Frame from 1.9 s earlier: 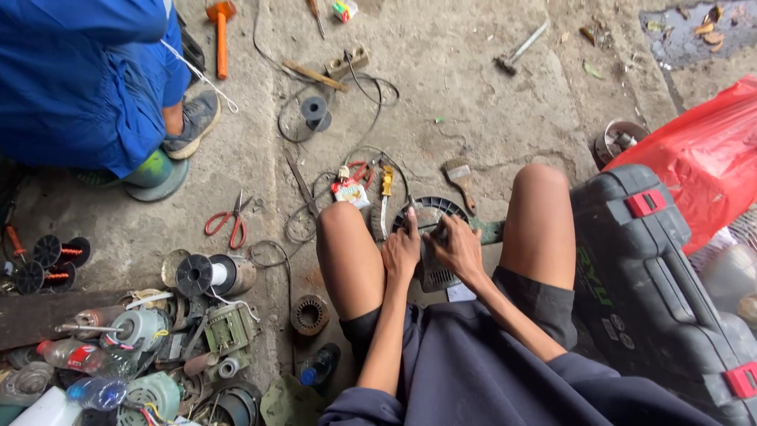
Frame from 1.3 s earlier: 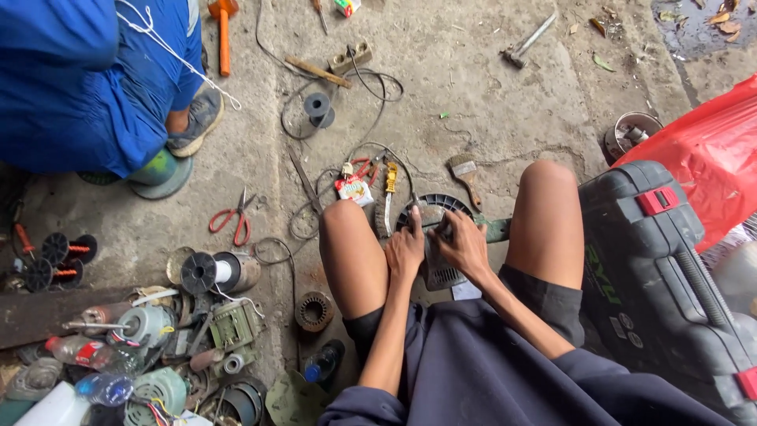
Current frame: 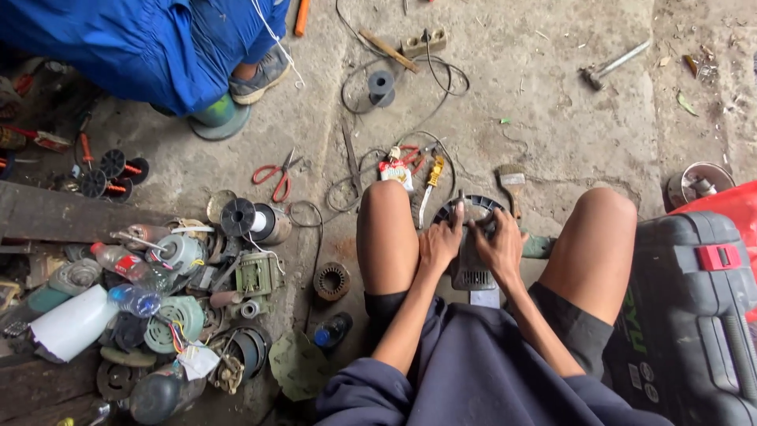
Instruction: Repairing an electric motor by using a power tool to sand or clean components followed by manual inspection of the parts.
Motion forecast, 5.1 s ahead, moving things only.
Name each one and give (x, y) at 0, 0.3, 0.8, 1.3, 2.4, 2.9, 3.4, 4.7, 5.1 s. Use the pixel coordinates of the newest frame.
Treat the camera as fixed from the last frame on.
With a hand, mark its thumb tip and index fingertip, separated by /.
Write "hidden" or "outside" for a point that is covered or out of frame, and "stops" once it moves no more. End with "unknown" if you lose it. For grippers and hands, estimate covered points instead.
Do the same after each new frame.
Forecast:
small dark piece of sandpaper: (487, 226) (488, 218) (512, 224) (514, 222) (512, 223) (512, 223) (509, 226) (504, 235) (508, 235)
left hand: (462, 210)/(450, 236) (459, 206)/(451, 233) (467, 210)/(450, 235) (486, 232)/(446, 236) (484, 225)/(449, 239) (482, 222)/(450, 237) (481, 217)/(443, 212) (490, 243)/(454, 192) (491, 244)/(453, 191)
right hand: (470, 224)/(483, 227) (471, 215)/(484, 219) (491, 218)/(497, 221) (494, 214)/(500, 219) (491, 217)/(498, 220) (491, 218)/(497, 221) (487, 221)/(494, 222) (483, 241)/(485, 235) (485, 240)/(487, 236)

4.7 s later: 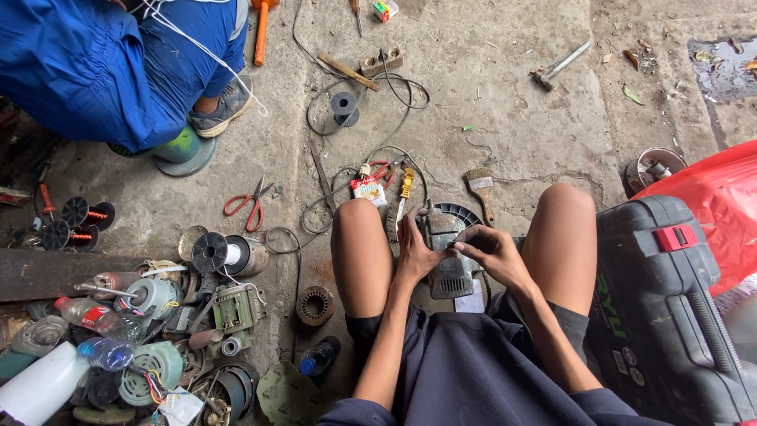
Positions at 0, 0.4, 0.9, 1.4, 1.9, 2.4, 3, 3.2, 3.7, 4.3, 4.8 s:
small dark piece of sandpaper: (475, 240) (478, 241) (478, 241) (471, 238) (480, 234) (477, 244) (473, 248) (464, 249) (458, 252) (458, 248) (459, 242)
left hand: (463, 250)/(424, 203) (464, 251)/(422, 203) (431, 216)/(411, 208) (426, 221)/(423, 237) (427, 226)/(422, 248) (432, 227)/(428, 255) (434, 232)/(428, 262) (438, 230)/(431, 262) (432, 228)/(427, 260) (427, 225)/(425, 256) (430, 233)/(426, 235)
right hand: (456, 249)/(458, 243) (457, 248)/(459, 243) (455, 248)/(458, 245) (452, 239)/(459, 237) (461, 239)/(469, 228) (457, 250)/(468, 244) (455, 249)/(465, 248) (447, 250)/(457, 245) (441, 257)/(454, 253) (443, 254)/(453, 246) (442, 245)/(453, 242)

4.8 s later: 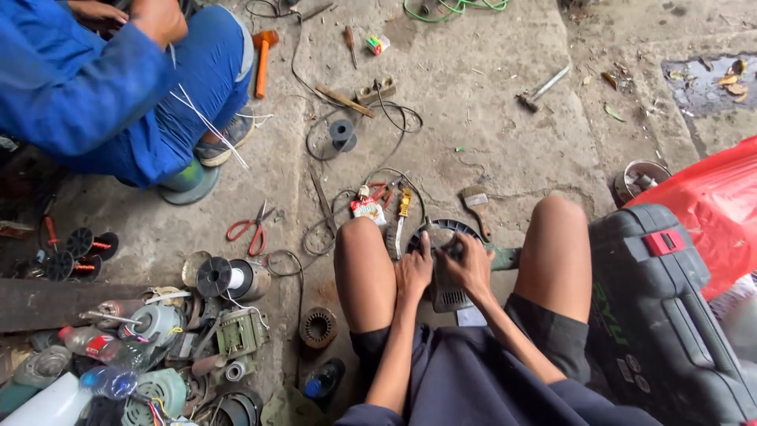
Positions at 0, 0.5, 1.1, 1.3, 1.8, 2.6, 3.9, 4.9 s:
small dark piece of sandpaper: (453, 248) (452, 261) (456, 266) (452, 257) (454, 260) (454, 266) stops
right hand: (437, 253)/(448, 249) (438, 265)/(448, 260) (440, 267)/(452, 259) (438, 259)/(449, 254) (440, 261)/(452, 258) (441, 272)/(453, 251) (444, 273)/(455, 267) (443, 274)/(452, 268)

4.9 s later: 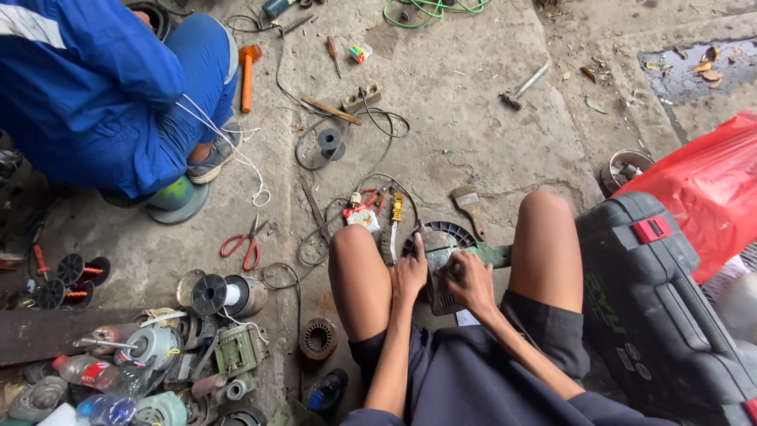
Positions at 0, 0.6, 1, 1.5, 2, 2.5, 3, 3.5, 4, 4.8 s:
grey motor housing with green handles: (439, 272) (441, 272) (440, 272) (439, 274) (440, 274) (437, 276) (441, 274) (436, 272) (436, 274) (435, 293)
small dark piece of sandpaper: (453, 269) (445, 246) (447, 254) (454, 268) (443, 248) (445, 262) (454, 289) (449, 285) (437, 247) (486, 263)
left hand: (416, 254)/(413, 240) (417, 259)/(413, 237) (416, 247)/(413, 248) (418, 246)/(414, 256) (416, 239)/(414, 265) (416, 240)/(413, 266) (417, 243)/(412, 262) (413, 243)/(410, 258) (413, 244)/(410, 255) (402, 280)/(402, 258)
right hand: (440, 275)/(448, 268) (435, 260)/(443, 250) (434, 263)/(442, 259) (438, 277)/(447, 273) (430, 256)/(438, 252) (437, 272)/(443, 263) (441, 297)/(450, 291) (437, 294)/(444, 278) (429, 256)/(435, 242) (466, 260)/(477, 263)

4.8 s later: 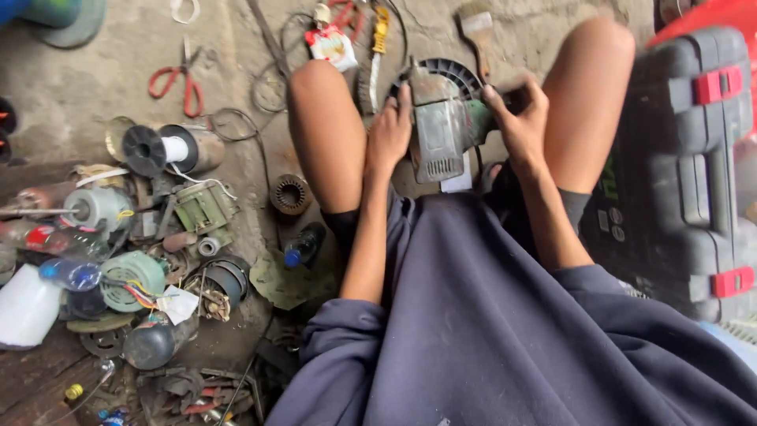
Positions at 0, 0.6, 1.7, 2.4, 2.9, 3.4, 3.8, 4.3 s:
grey motor housing with green handles: (438, 130) (444, 136) (441, 133) (440, 132) (444, 129) (441, 126) (443, 129) (447, 113)
small dark piece of sandpaper: (511, 99) (508, 108) (502, 105) (489, 108) (484, 109) (483, 107) (477, 107) (458, 98)
left hand: (399, 113)/(402, 84) (438, 118)/(413, 123) (439, 121)/(407, 117) (437, 122)/(405, 116) (439, 120)/(408, 114) (438, 115)/(408, 111) (436, 109)/(405, 106) (428, 72)/(418, 105)
right hand: (486, 93)/(499, 98) (480, 101)/(494, 105) (473, 99)/(485, 99) (460, 108)/(470, 98) (453, 113)/(461, 101) (451, 110)/(457, 99) (451, 109)/(460, 94) (442, 108)/(458, 99)

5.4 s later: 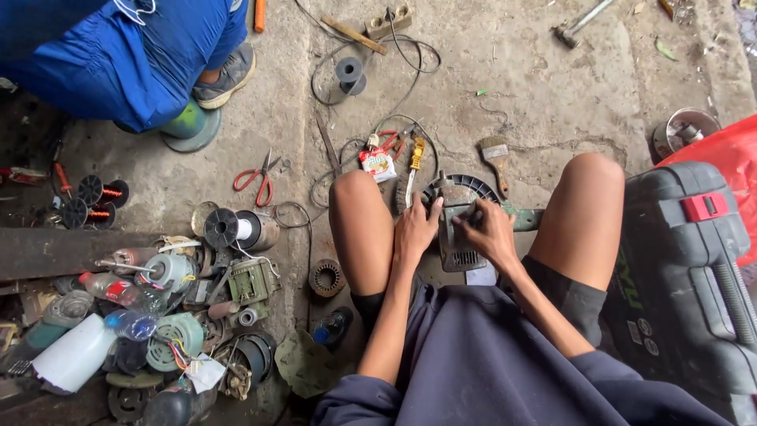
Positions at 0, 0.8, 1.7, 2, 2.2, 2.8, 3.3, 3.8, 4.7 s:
small dark piece of sandpaper: (472, 218) (469, 218) (470, 221) (468, 218) (466, 210) (469, 208) (466, 203) (467, 207) (466, 214)
left hand: (440, 200)/(426, 203) (320, 228)/(305, 275) (378, 186)/(364, 194) (402, 217)/(407, 201) (432, 219)/(418, 229) (426, 218)/(417, 242) (422, 204)/(420, 225) (418, 207)/(417, 227) (418, 217)/(418, 232)

